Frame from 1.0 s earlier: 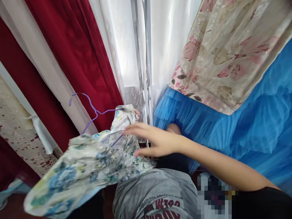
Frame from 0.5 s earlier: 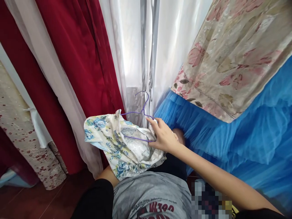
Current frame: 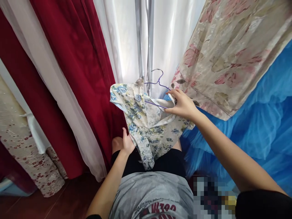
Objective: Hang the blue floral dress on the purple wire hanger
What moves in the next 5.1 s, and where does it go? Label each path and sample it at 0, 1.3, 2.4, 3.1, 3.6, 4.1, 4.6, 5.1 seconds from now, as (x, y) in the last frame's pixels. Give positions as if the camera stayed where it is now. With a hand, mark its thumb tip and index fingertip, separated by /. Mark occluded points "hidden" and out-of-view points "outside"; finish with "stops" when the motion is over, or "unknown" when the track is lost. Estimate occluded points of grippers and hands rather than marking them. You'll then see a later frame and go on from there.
blue floral dress: (148, 127) (145, 131) (147, 127) (153, 130) (147, 131) (155, 132) (164, 133) (155, 157)
purple wire hanger: (157, 92) (154, 98) stops
left hand: (122, 128)/(136, 126) (145, 156)/(145, 147) (157, 149)/(157, 151) (150, 118)/(150, 111) (126, 88)/(128, 93) (127, 123)/(127, 126) (153, 126)/(154, 129) (156, 134)/(157, 133)
right hand: (166, 110)/(165, 94) (155, 142)/(156, 147) (160, 124)/(159, 129) (155, 101)/(155, 105) (153, 115)/(155, 119) (163, 125)/(163, 128) (176, 129)/(176, 132) (154, 150)/(154, 150)

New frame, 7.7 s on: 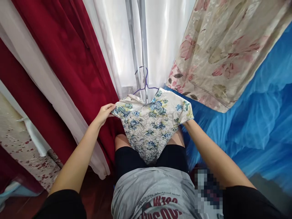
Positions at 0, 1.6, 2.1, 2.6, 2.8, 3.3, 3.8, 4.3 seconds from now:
blue floral dress: (151, 125) hidden (138, 129) (136, 129) (137, 128) (140, 125) (142, 125) (143, 127)
purple wire hanger: (147, 92) hidden hidden hidden (138, 98) stops

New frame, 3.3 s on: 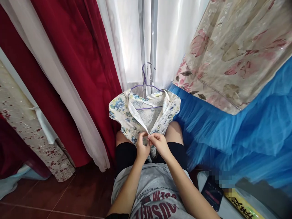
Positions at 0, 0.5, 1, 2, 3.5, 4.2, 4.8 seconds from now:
blue floral dress: (144, 122) (146, 121) (147, 123) (154, 126) (171, 123) (151, 122) (151, 123)
left hand: (147, 138)/(145, 135) (149, 135)/(147, 138) (140, 106)/(140, 100) (132, 123)/(130, 125) (161, 135)/(158, 137) (121, 120)/(121, 119) (125, 92)/(125, 87)
right hand: (149, 135)/(149, 141) (146, 97)/(146, 101) (146, 96)/(146, 101) (161, 119)/(161, 123) (177, 83)/(177, 85) (156, 90)/(154, 95) (167, 92)/(165, 98)

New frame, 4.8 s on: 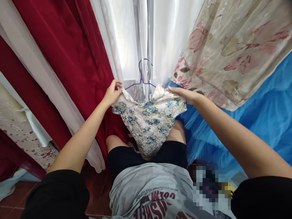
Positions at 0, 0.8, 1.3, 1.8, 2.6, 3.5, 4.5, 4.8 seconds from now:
blue floral dress: (149, 122) (113, 137) (115, 145) (145, 119) (149, 120) (148, 118) (147, 119) (158, 118)
purple wire hanger: (143, 92) (97, 102) (132, 109) (152, 80) (153, 92) stops
left hand: (121, 90)/(122, 84) (102, 84)/(113, 97) (152, 89)/(156, 95) (122, 116)/(128, 112) (146, 142)/(142, 135) (158, 141)/(157, 145) (128, 79)/(129, 84) (119, 114)/(119, 118)
right hand: (166, 89)/(163, 95) (142, 115)/(140, 110) (154, 121)/(155, 97) (168, 101)/(172, 79) (154, 131)/(156, 139) (159, 102)/(157, 107) (154, 109)/(155, 116) (155, 121)/(154, 127)

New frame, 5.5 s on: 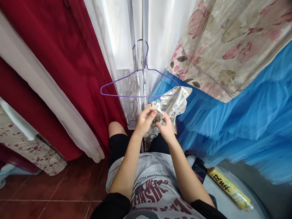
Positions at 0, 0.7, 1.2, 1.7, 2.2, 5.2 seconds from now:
blue floral dress: (170, 108) (155, 129) (140, 120) (140, 116) (135, 114) (133, 116)
purple wire hanger: (145, 82) (145, 82) (145, 82) (144, 81) (138, 83) hidden
left hand: (157, 111)/(159, 113) (137, 114)/(131, 116) (112, 104)/(108, 102) (116, 94)/(114, 94) (111, 89)/(108, 88) unknown
right hand: (156, 122)/(156, 114) (165, 122)/(161, 117) (164, 104)/(160, 94) (165, 103)/(157, 99) (162, 104)/(155, 102) (148, 148)/(141, 147)

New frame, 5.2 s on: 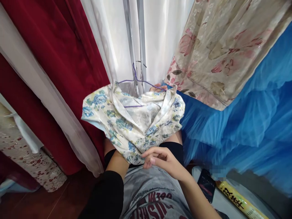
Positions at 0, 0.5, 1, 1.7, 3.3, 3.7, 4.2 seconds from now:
blue floral dress: (135, 127) (135, 126) (134, 124) (135, 121) (146, 129) (147, 143) (162, 142)
right hand: (149, 158)/(143, 156) (148, 131)/(150, 136) (142, 134)/(143, 139) (147, 125)/(147, 131) (151, 125)/(152, 130) (145, 137)/(145, 139) (176, 128)/(175, 128)

